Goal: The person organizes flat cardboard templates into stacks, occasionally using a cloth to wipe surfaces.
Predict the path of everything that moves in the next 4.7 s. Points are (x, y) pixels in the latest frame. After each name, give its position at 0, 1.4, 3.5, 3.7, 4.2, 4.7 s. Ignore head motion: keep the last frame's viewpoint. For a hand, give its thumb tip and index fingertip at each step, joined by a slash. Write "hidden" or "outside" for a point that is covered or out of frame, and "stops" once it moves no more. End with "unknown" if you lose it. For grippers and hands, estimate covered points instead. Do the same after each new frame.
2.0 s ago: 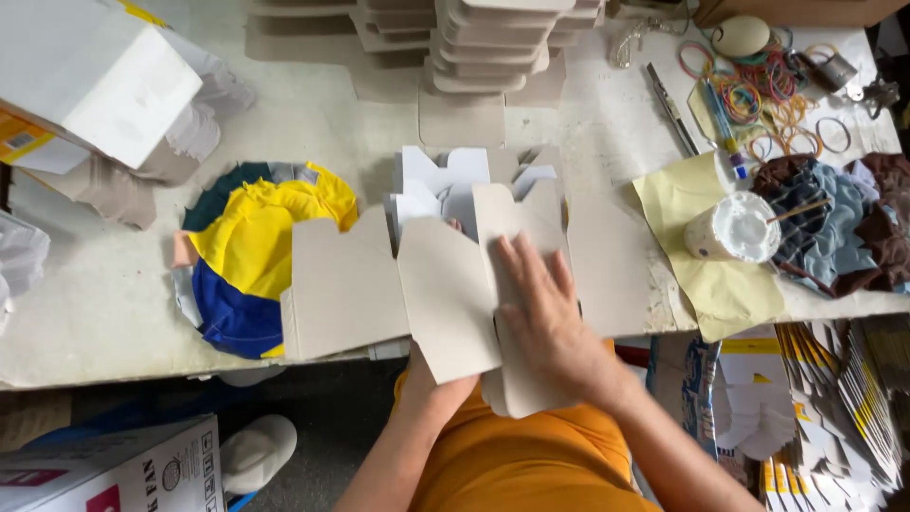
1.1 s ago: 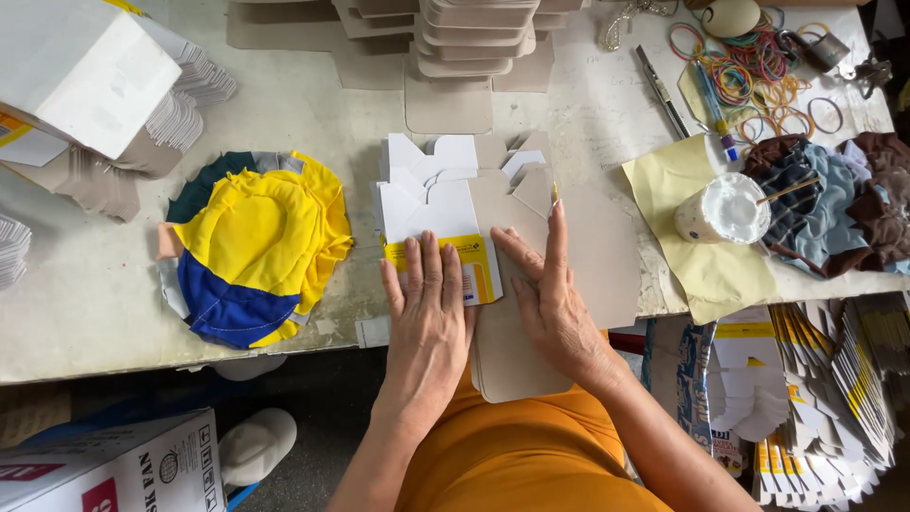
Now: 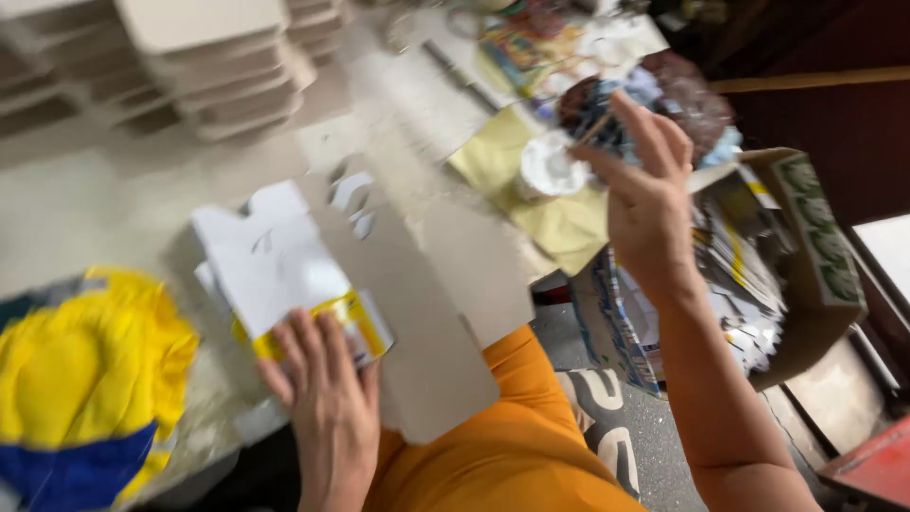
flat printed cardboard box template: (378, 304) (318, 340) (300, 356) (339, 403) hidden hidden
flat printed cardboard box template: hidden hidden hidden (241, 274) (354, 333) (363, 319)
left hand: (370, 362)/(315, 320) (383, 353)/(319, 313) (371, 356)/(354, 320) (372, 361)/(361, 345) (366, 402)/(357, 388) (344, 371)/(294, 322)
right hand: (616, 169)/(574, 159) (420, 315)/(370, 314) (334, 70)/(351, 53) (423, 356)/(339, 348) (378, 335)/(353, 276) (389, 321)/(375, 248)

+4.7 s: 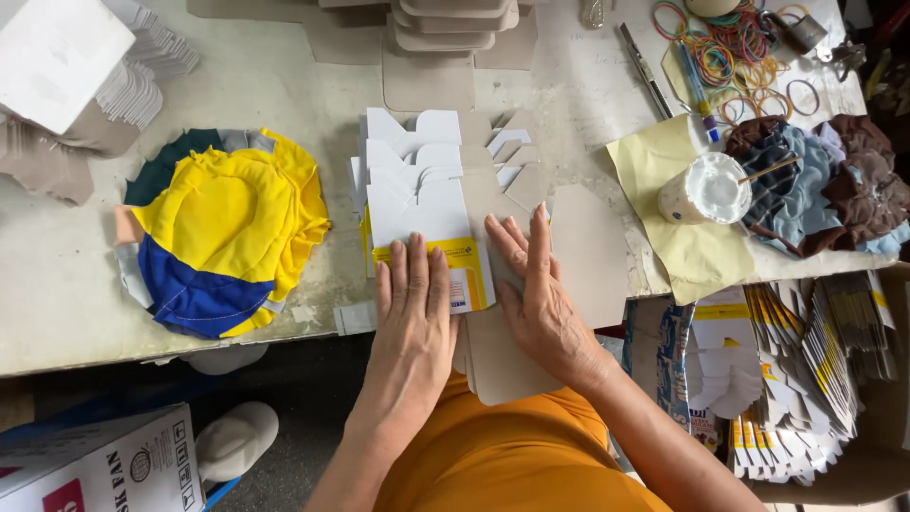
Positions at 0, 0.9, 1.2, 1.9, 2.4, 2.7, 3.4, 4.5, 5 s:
left hand: (449, 310)/(431, 246) (459, 314)/(435, 257) (464, 328)/(442, 266) (477, 322)/(447, 262) (478, 325)/(449, 263) (481, 325)/(449, 263) (474, 308)/(448, 261) (478, 306)/(482, 259) (475, 307)/(480, 259)
right hand: (504, 283)/(535, 210) (605, 263)/(591, 217) (759, 229)/(717, 204) (511, 282)/(497, 265) (517, 262)/(498, 248) (531, 292)/(503, 283) (602, 296)/(653, 173) unknown

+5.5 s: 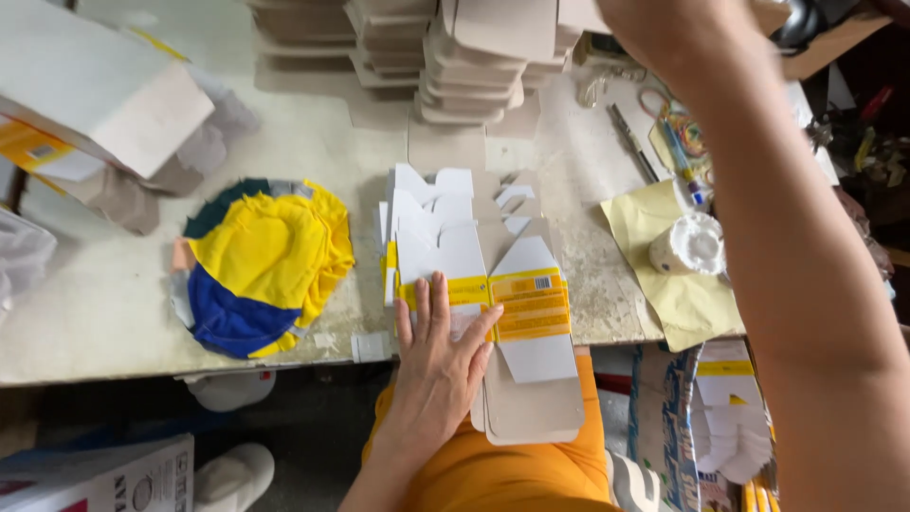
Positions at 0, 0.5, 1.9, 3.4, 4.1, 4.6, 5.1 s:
flat printed cardboard box template: (484, 165) (486, 309) (505, 299) (509, 297) (495, 305) (495, 301) (481, 312)
left hand: (489, 349)/(493, 305) (475, 368)/(470, 366) (479, 333)/(455, 276) (478, 332)/(452, 276) (481, 342)/(454, 283) unknown

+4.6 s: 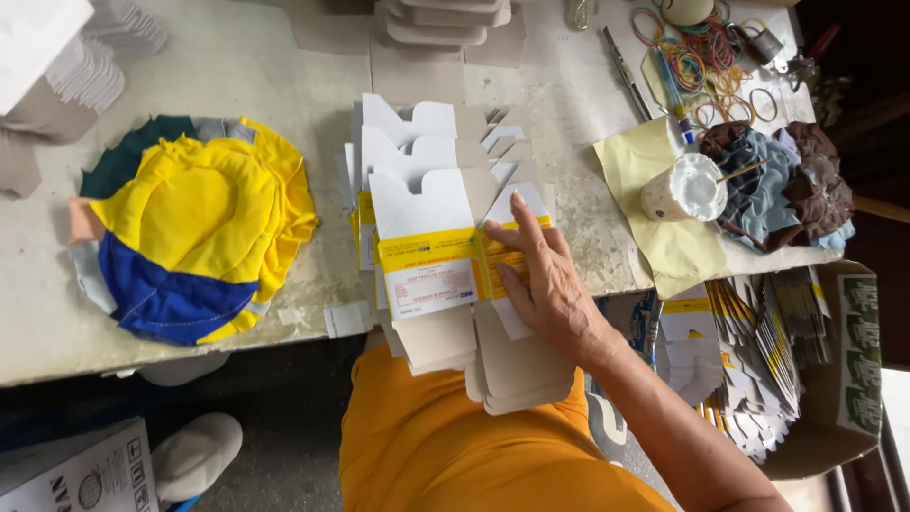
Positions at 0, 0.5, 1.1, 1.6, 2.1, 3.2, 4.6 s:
flat printed cardboard box template: (476, 270) (461, 284) (472, 279) (472, 269) (474, 272) (476, 289) hidden
flat printed cardboard box template: hidden hidden hidden hidden hidden outside (463, 277)
right hand: (508, 273)/(518, 200) (491, 276)/(500, 204) (500, 279)/(507, 207) (502, 276)/(507, 203) (502, 277)/(507, 203) (502, 10)/outside (472, 288)/(492, 214)

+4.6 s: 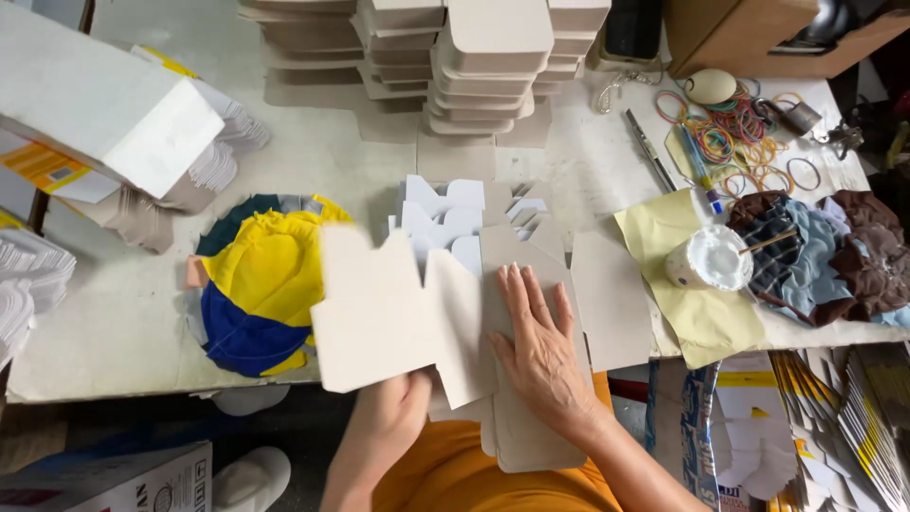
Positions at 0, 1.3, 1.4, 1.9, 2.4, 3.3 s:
flat printed cardboard box template: (483, 321) (534, 320) (524, 317) (510, 314) (511, 314) (517, 318)
left hand: (424, 374)/(430, 359) (498, 354)/(470, 301) (500, 349)/(467, 296) stops
right hand: (497, 334)/(512, 269) (751, 283)/(743, 238) (640, 304)/(635, 262) (528, 321)/(514, 302) (531, 306)/(512, 287) (667, 309)/(726, 221)

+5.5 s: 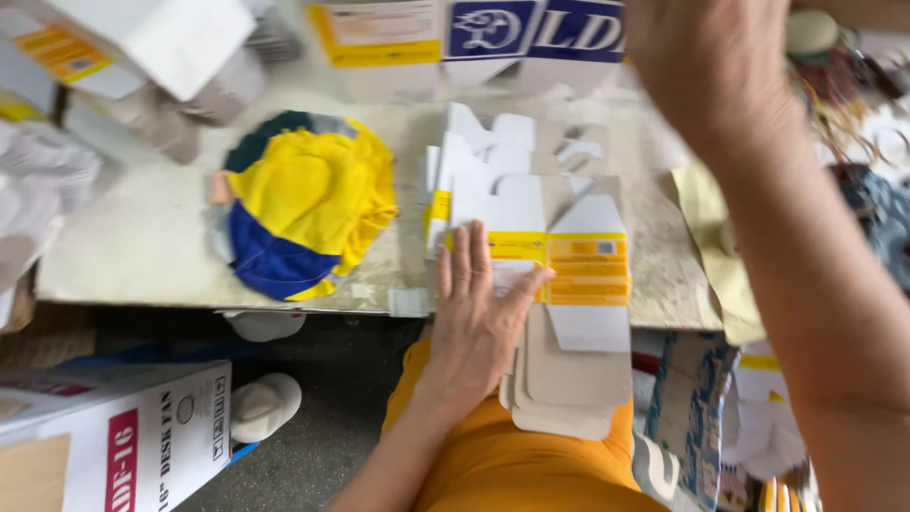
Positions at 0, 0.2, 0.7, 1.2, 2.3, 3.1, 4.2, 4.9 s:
flat printed cardboard box template: hidden (530, 61) (530, 61) (530, 61) (553, 3) (537, 275) (563, 273) (561, 275)
left hand: (524, 298)/(546, 263) (514, 293)/(543, 258) (513, 293)/(546, 245) (516, 289)/(539, 253) (518, 291)/(543, 253) (485, 337)/(480, 290) (547, 304)/(515, 238) (546, 304)/(515, 238)

